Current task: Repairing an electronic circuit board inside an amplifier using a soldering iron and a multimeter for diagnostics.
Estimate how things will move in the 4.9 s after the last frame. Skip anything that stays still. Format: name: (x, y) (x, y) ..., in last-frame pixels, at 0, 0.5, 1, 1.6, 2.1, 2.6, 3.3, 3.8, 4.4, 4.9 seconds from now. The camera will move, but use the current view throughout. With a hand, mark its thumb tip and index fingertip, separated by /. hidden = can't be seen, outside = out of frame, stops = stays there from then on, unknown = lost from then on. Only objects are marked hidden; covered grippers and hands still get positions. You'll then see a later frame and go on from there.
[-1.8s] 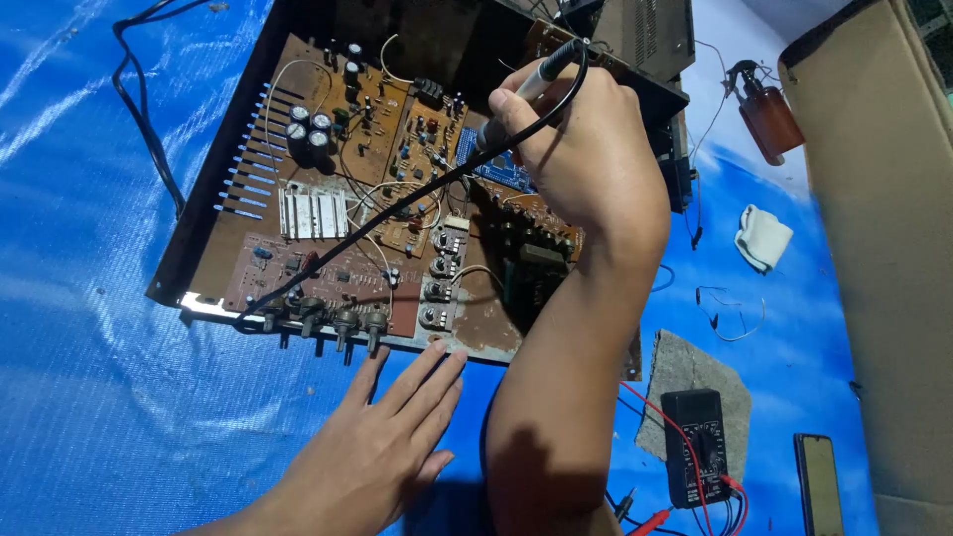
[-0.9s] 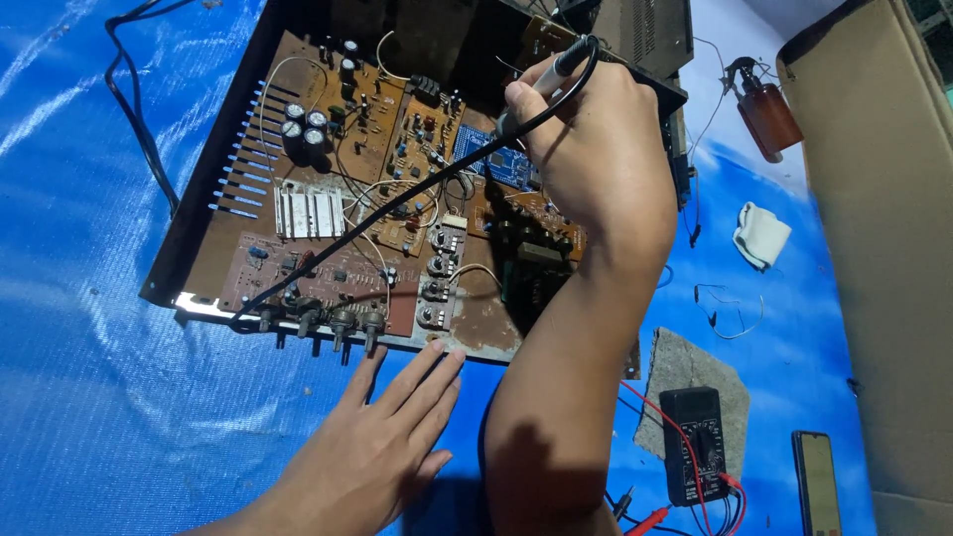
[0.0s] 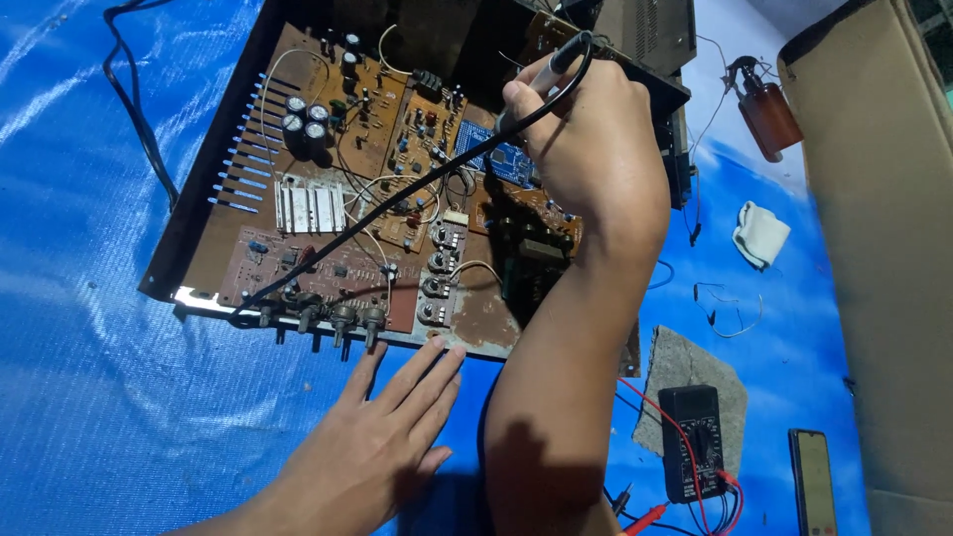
soldering iron with black cord: (542, 80) (535, 77) (524, 75) (518, 74) (516, 72) (517, 70) (521, 74) (521, 74) (521, 78) (519, 83)
right hand: (513, 89)/(511, 93) (509, 88)/(508, 97) (505, 85)/(508, 96) (517, 95)/(514, 115) (509, 93)/(512, 109) (504, 95)/(520, 97) (499, 87)/(508, 101) (495, 85)/(497, 106) (496, 87)/(496, 103) (495, 92)/(494, 99)

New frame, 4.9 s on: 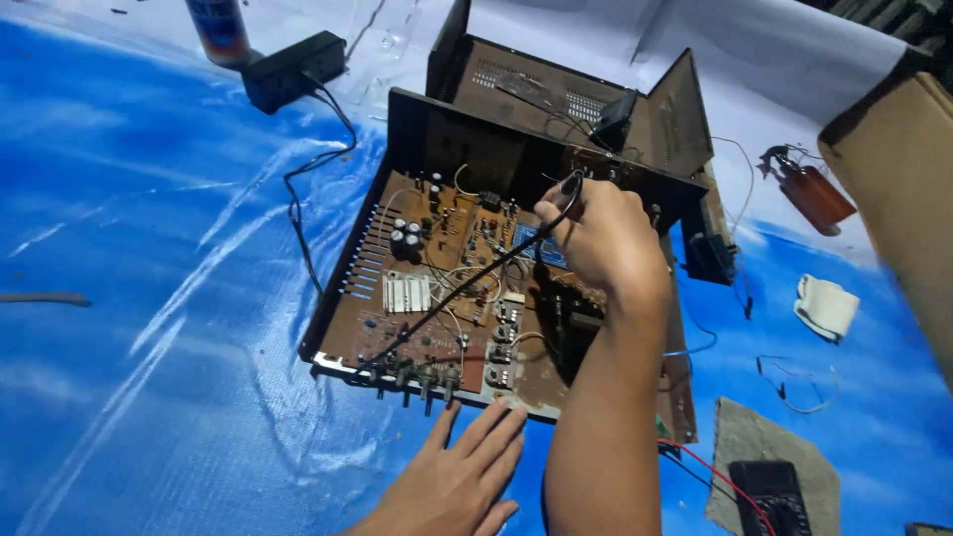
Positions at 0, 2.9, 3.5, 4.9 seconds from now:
soldering iron with black cord: (560, 198) (567, 209) (570, 210) (587, 234)
right hand: (542, 206)/(542, 209) (539, 212)/(544, 216) (545, 208)/(547, 225) (563, 235)/(574, 262)

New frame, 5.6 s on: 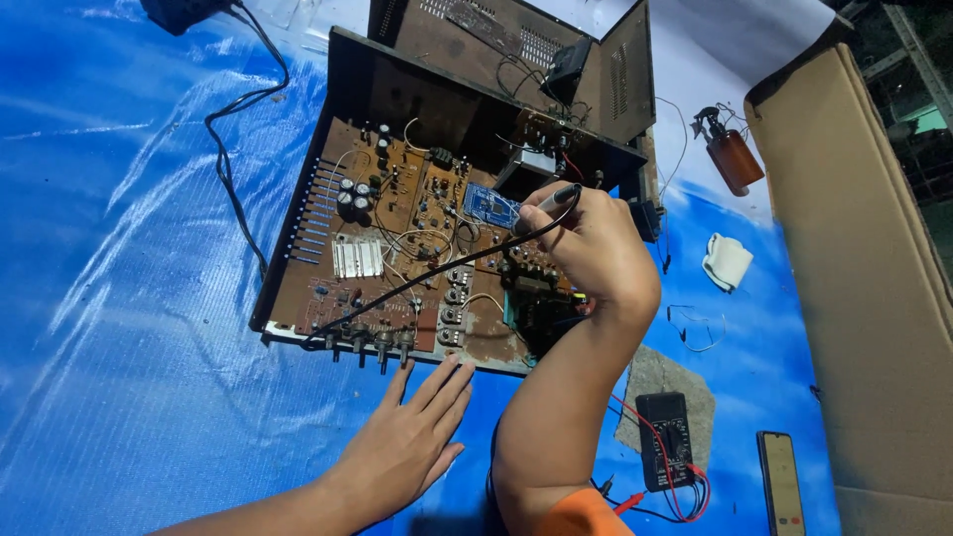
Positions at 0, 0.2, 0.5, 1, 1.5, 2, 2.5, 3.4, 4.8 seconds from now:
right hand: (525, 209)/(527, 222) (525, 208)/(529, 221) (526, 208)/(530, 224) (527, 207)/(545, 241) (528, 208)/(536, 232) (528, 208)/(543, 241) (527, 208)/(528, 219) stops

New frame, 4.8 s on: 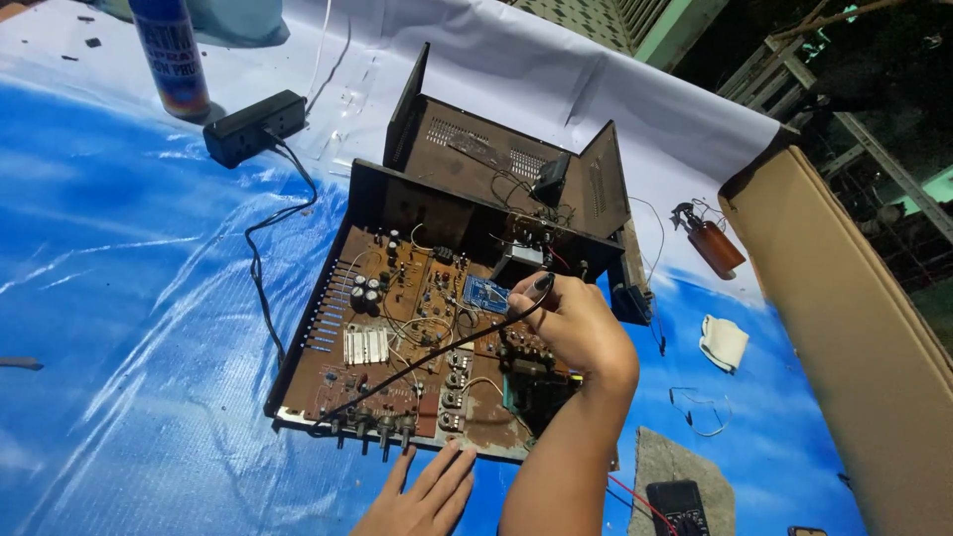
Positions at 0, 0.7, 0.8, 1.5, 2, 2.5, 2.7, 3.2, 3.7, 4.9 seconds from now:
left hand: (477, 533)/(480, 469) (476, 531)/(481, 470) (473, 523)/(481, 469) (476, 524)/(481, 469) (475, 519)/(480, 470) (476, 515)/(480, 471) (470, 518)/(480, 472) (473, 523)/(483, 470) (474, 517)/(479, 470) (473, 507)/(482, 470)

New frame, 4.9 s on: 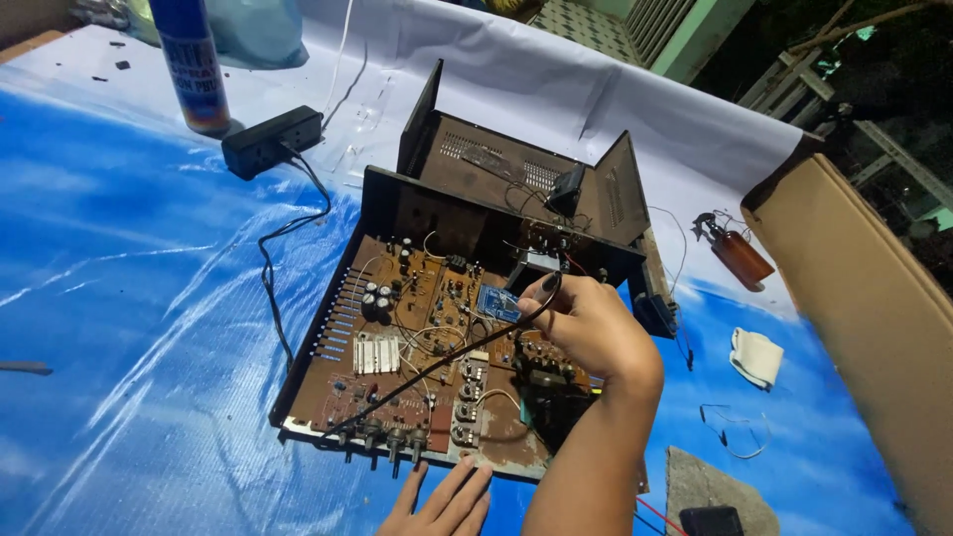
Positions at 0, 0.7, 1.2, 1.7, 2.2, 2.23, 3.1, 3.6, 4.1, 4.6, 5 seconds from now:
right hand: (520, 302)/(521, 311) (513, 308)/(525, 329) stops

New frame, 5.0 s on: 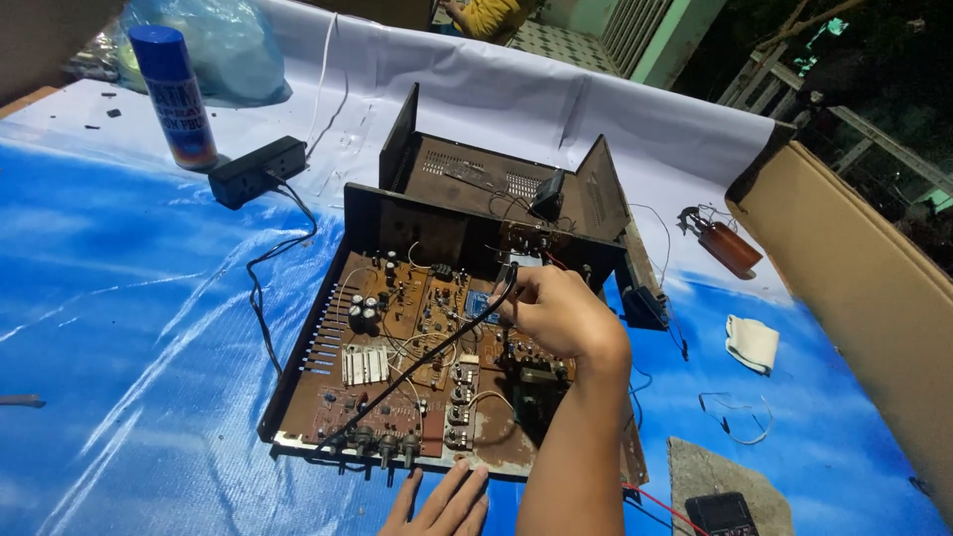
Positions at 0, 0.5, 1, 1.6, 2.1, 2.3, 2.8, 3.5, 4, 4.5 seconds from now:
left hand: (485, 526)/(495, 487) (486, 525)/(493, 489) (484, 521)/(494, 491) outside/(493, 493) stops

